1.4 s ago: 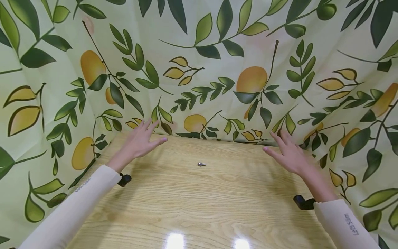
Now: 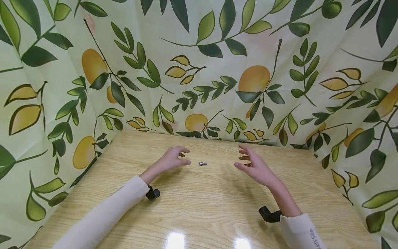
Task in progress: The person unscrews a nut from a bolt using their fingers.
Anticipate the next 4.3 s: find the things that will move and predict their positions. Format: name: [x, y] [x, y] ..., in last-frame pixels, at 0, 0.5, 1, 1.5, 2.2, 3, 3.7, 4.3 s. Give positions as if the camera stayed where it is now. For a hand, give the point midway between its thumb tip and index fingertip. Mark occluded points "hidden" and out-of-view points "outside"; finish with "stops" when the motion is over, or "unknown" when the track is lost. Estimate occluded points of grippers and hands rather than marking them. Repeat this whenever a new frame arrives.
small silver nut: [201, 164] [201, 164] [202, 164] [202, 164] [203, 160] [206, 160] [209, 162] [211, 163]
left hand: [191, 157] [203, 164] [204, 166] [204, 167] [205, 162] [208, 162] [211, 164] [213, 165]
right hand: [239, 155] [234, 158] [233, 160] [229, 160] [225, 158] [216, 163] [214, 164] [214, 165]

